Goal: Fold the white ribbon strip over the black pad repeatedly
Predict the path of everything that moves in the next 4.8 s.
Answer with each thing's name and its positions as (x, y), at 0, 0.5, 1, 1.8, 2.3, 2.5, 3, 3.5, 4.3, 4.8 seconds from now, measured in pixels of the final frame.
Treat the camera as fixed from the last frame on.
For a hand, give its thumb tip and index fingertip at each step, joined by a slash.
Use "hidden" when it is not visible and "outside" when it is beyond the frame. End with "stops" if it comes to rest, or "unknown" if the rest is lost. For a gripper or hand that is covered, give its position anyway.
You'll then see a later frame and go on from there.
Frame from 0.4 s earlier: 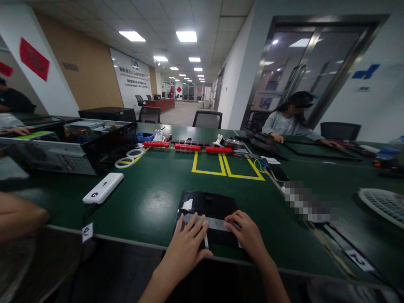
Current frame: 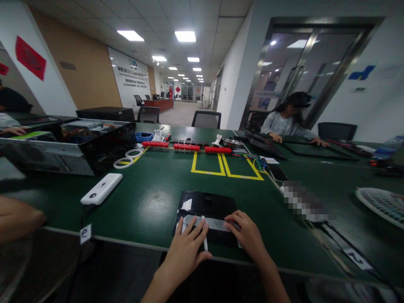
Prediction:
white ribbon strip: (205, 222) (198, 222) (204, 224) (256, 218) (263, 216) (260, 214) (261, 214) (276, 195) stops
black rectangular pad: (206, 215) (206, 215) (208, 217) (260, 213) (267, 211) (267, 211) (268, 211) (268, 211) (267, 211) (221, 218)
left hand: (209, 253)/(212, 225) (181, 221)/(186, 208) (170, 215)/(172, 208) (170, 216)/(173, 208) (170, 216)/(172, 208) (170, 216)/(172, 208) (170, 216)/(172, 208) (170, 216)/(172, 208) (170, 216)/(172, 208) (173, 220)/(174, 207)
right hand: (228, 222)/(225, 222) (228, 212)/(224, 213) (178, 238)/(177, 214) (245, 228)/(237, 207) (254, 226)/(247, 205) (263, 220)/(257, 203) (294, 225)/(285, 218) (318, 209)/(316, 209) (256, 209)/(259, 203) (208, 216)/(211, 205)

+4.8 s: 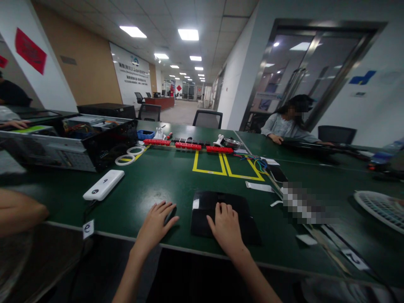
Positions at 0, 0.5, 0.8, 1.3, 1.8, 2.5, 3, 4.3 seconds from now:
white ribbon strip: (280, 196) (280, 196) (280, 194) (279, 189) (213, 197) (203, 218) (204, 219) (206, 221)
black rectangular pad: (223, 216) (209, 215) stops
left hand: (176, 217)/(176, 205) (181, 231)/(185, 214) (181, 232)/(185, 214) (178, 223)/(182, 210) (177, 221)/(173, 200) (193, 228)/(199, 218) (210, 249)/(213, 225) (169, 212)/(172, 204)
right hand: (211, 214)/(214, 204) (202, 210)/(205, 203) (272, 204)/(275, 201) (292, 206)/(289, 205) (247, 214)/(236, 200) (225, 222)/(213, 218) (223, 227)/(212, 221) (180, 232)/(177, 213)

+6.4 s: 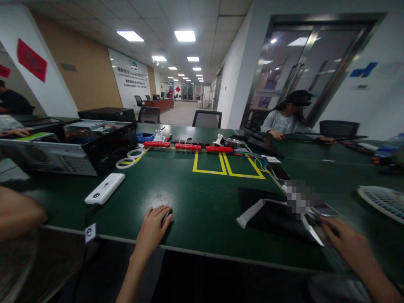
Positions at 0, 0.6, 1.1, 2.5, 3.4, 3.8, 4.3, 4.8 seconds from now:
white ribbon strip: hidden (295, 200) (295, 200) (295, 200) (290, 194) (287, 190) (225, 206) (203, 225)
black rectangular pad: (272, 212) (272, 212) (271, 210) (206, 217) stops
left hand: (170, 216)/(173, 208) (170, 215)/(173, 208) (170, 216)/(172, 208) (177, 225)/(180, 209) (178, 224)/(182, 210) (177, 222)/(181, 209) (158, 222)/(177, 215) (194, 239)/(200, 224)

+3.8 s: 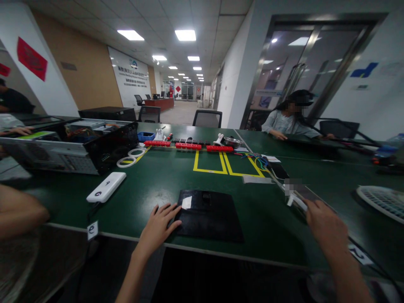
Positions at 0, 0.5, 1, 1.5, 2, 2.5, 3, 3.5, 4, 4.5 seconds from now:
white ribbon strip: (288, 189) (227, 204) (204, 223) (206, 224) (205, 222) (204, 220) (203, 220) (213, 220) (264, 216) (274, 216)
black rectangular pad: (207, 215) (207, 215) (207, 215) (207, 215) (207, 215) (207, 215) (206, 213) (215, 213) (260, 210) (271, 210)
left hand: (179, 221)/(182, 207) (161, 220)/(179, 213) (195, 237)/(202, 222) (209, 246)/(211, 225) (211, 254)/(212, 225) (210, 249)/(212, 228) (176, 214)/(179, 206) (168, 212)/(171, 207) stops
right hand: (307, 207)/(300, 206) (262, 214)/(246, 205) (226, 232)/(216, 225) (222, 233)/(214, 227) (223, 232)/(213, 227) (223, 230)/(212, 228) (196, 217)/(190, 206) (196, 240)/(190, 210) (251, 231)/(240, 202) (264, 227)/(253, 203)

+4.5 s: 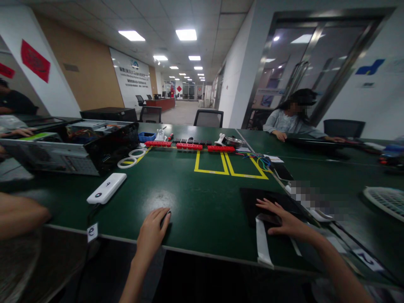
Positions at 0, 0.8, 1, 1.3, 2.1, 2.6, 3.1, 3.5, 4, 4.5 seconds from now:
white ribbon strip: (278, 220) (288, 209) (305, 204) (300, 194) (308, 197) (308, 197) (307, 198) (297, 192) (204, 237) (203, 227)
black rectangular pad: (274, 212) (274, 212) (274, 212) (274, 212) (219, 222) (209, 219) stops
left hand: (169, 215)/(171, 210) (169, 215)/(171, 210) (169, 215)/(171, 210) (169, 215)/(171, 210) (174, 220)/(177, 211) (182, 235)/(183, 214) (183, 235)/(183, 214) (182, 231)/(183, 213) (172, 246)/(171, 222) (186, 225)/(188, 218)
right hand: (267, 231)/(256, 205) (324, 235)/(322, 234) (339, 225)/(339, 227) (311, 216)/(318, 208) (198, 223)/(204, 207) (244, 212)/(247, 194) (333, 221)/(343, 222) (316, 208)/(313, 205) (244, 248)/(237, 237) (232, 232)/(225, 224)

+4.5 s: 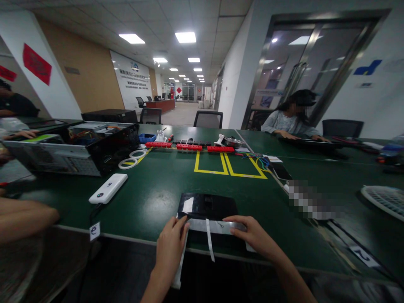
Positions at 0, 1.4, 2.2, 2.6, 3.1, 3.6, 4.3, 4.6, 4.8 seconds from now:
white ribbon strip: (203, 225) (202, 226) (213, 223) (256, 217) (273, 216) (283, 192) (344, 240) stops
black rectangular pad: (208, 219) (208, 219) (215, 218) (257, 211) (274, 211) (274, 211) (269, 211) (260, 213) (251, 213)
left hand: (186, 223)/(188, 217) (207, 242)/(207, 215) (174, 217)/(177, 211) (175, 217)/(177, 211) (175, 217)/(178, 211) (174, 217)/(178, 211) (175, 217)/(178, 211) stops
right hand: (231, 229)/(224, 222) (232, 220)/(225, 218) (193, 240)/(188, 217) (239, 225)/(232, 206) (259, 227)/(251, 210) (298, 199)/(296, 190) (258, 210)/(254, 198) (250, 213)/(245, 198) (240, 213)/(236, 198)

